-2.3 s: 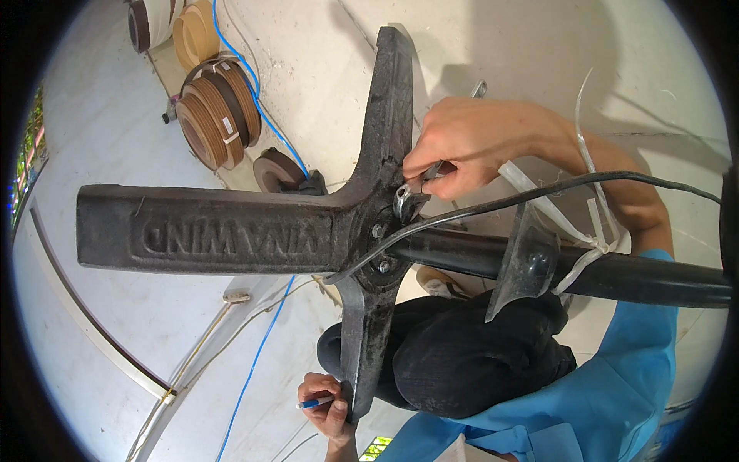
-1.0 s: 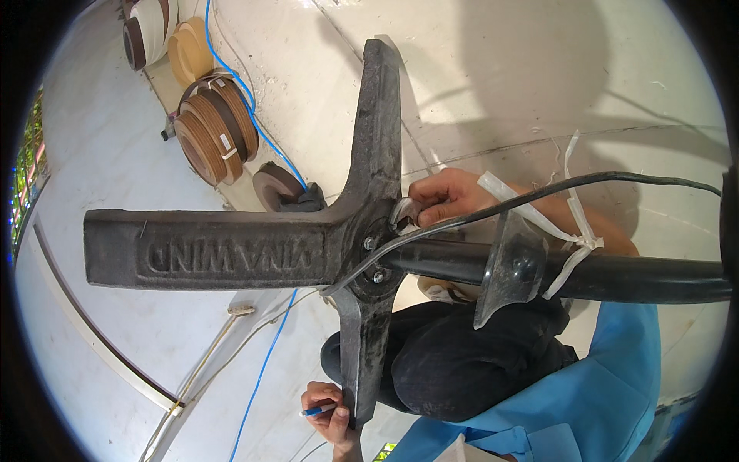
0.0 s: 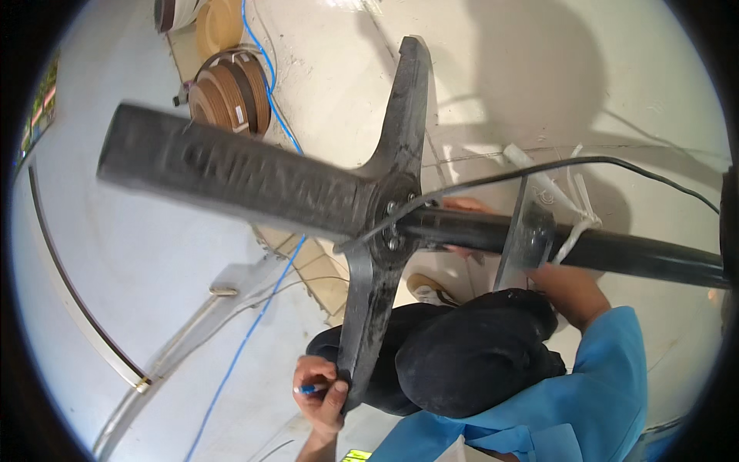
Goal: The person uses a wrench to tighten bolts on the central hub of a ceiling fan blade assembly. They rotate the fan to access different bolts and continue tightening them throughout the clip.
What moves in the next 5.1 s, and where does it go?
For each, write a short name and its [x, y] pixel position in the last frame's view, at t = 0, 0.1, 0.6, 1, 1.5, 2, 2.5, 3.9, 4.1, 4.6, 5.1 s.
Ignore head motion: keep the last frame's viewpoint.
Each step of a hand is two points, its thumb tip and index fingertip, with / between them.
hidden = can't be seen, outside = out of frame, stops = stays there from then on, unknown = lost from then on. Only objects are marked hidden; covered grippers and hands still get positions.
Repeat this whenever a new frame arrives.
black pedestal fan with cross base: [398, 219] [400, 212] [387, 250] [394, 266] [399, 252] [398, 253] [399, 252] [400, 243] stops
silver adjustable wrench: [460, 192] [464, 192] [475, 235] [457, 231] [445, 209] [443, 232] [450, 230] [442, 214] stops
blue and white pen-shaped tool: [309, 389] [317, 383] [333, 330] [327, 328] [325, 334] stops
left hand: [345, 383]/[330, 368] [351, 375]/[338, 358] [374, 348]/[361, 321] [373, 344]/[364, 319] [374, 346]/[362, 322] [372, 344]/[361, 320] [371, 342]/[359, 317] [371, 347]/[357, 322] stops
right hand: [438, 216]/[440, 220] [464, 218]/[470, 223] [469, 219]/[466, 226] [447, 214]/[439, 222] [437, 202]/[442, 209] [438, 213]/[433, 226] [444, 216]/[436, 225] [441, 209]/[437, 218] [437, 206]/[438, 215] [435, 206]/[435, 219] [435, 202]/[441, 222]

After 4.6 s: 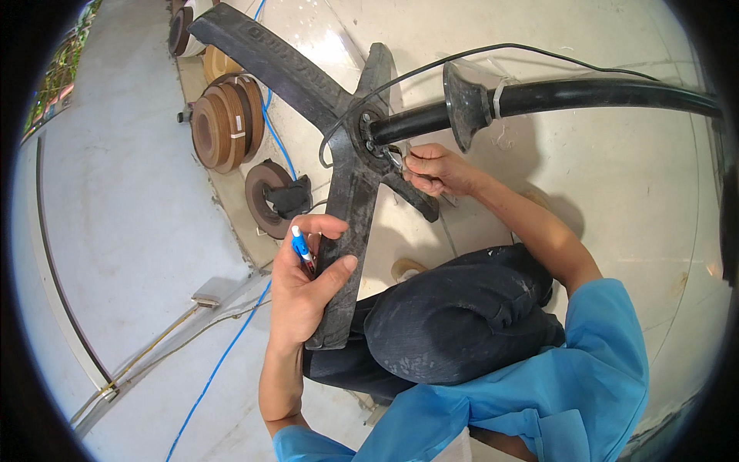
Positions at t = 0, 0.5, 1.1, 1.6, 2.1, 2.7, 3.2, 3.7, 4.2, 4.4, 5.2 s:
silver adjustable wrench: [410, 169] [413, 169] [411, 179] [428, 177] [420, 170] [402, 159] [402, 161] [402, 160] [401, 159] [402, 160] [428, 167]
right hand: [406, 157]/[409, 176] [405, 155]/[415, 179] [406, 160]/[415, 186] [420, 158]/[420, 181] [412, 156]/[414, 175] [407, 157]/[424, 180] [408, 158]/[429, 181] [406, 159]/[430, 183] [404, 157]/[431, 179] [405, 156]/[433, 181] [433, 177]/[445, 193]

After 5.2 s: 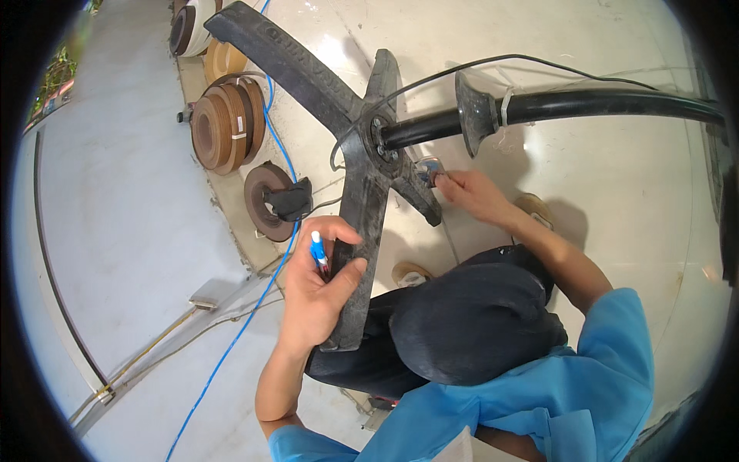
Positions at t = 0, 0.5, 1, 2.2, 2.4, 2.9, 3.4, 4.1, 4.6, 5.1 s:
black pedestal fan with cross base: [383, 137] [376, 130] [382, 131] [398, 145] [400, 147] [401, 146] [403, 147] [396, 137] stops
silver adjustable wrench: [432, 172] [422, 181] [409, 179] [411, 202] [411, 196] [407, 183] [414, 197] [413, 202] [407, 200] [403, 197]
blue and white pen-shaped tool: [319, 252] [341, 255] [351, 257] [375, 275] [378, 275] [379, 275] [380, 277] [361, 271] stops
left hand: [362, 267]/[353, 241] [371, 263]/[350, 228] [380, 266]/[356, 230] [398, 280]/[374, 243] [401, 280]/[378, 248] [400, 281]/[377, 245] [401, 282]/[378, 248] [387, 278]/[363, 238] stops
right hand: [437, 182]/[447, 197] [425, 199]/[439, 207] [406, 197]/[420, 209] [399, 220]/[411, 225] [399, 203]/[415, 225] [395, 188]/[408, 217] [402, 200]/[416, 224] [408, 216]/[423, 202] [407, 213]/[414, 206] [401, 203]/[410, 226]

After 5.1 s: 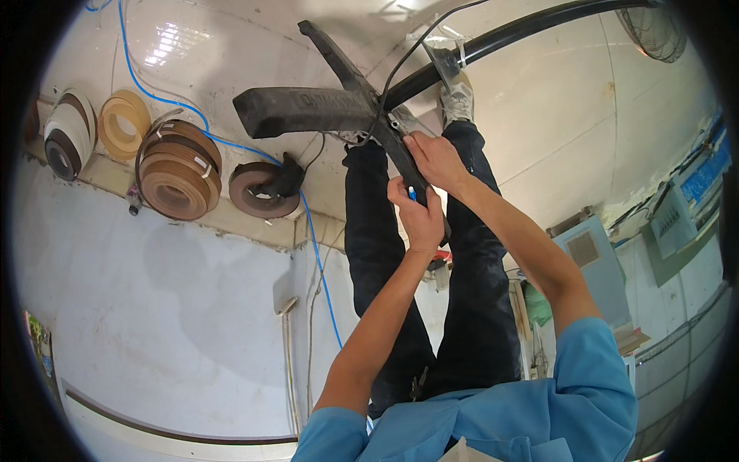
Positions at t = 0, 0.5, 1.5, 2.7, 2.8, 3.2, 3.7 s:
silver adjustable wrench: [402, 132] [400, 126] [397, 115] [400, 138] [402, 103] [450, 115] [426, 123]
blue and white pen-shaped tool: [412, 195] [414, 193] [420, 195] [196, 109] [232, 84] [229, 81] [216, 86]
black power cord: [420, 38] [420, 38] [420, 38] [233, 37] [278, 35] [273, 36] [258, 38]
left hand: [431, 188]/[400, 175] [432, 185]/[401, 174] [438, 188]/[407, 176] [226, 81]/[222, 84] [254, 62]/[248, 71] [259, 59]/[251, 71] [255, 52]/[249, 65]
right hand: [407, 138]/[416, 146] [402, 134]/[415, 145] [394, 117]/[411, 135] [399, 107]/[383, 100] [407, 103]/[402, 98] [434, 110]/[439, 98] [413, 121]/[402, 113]

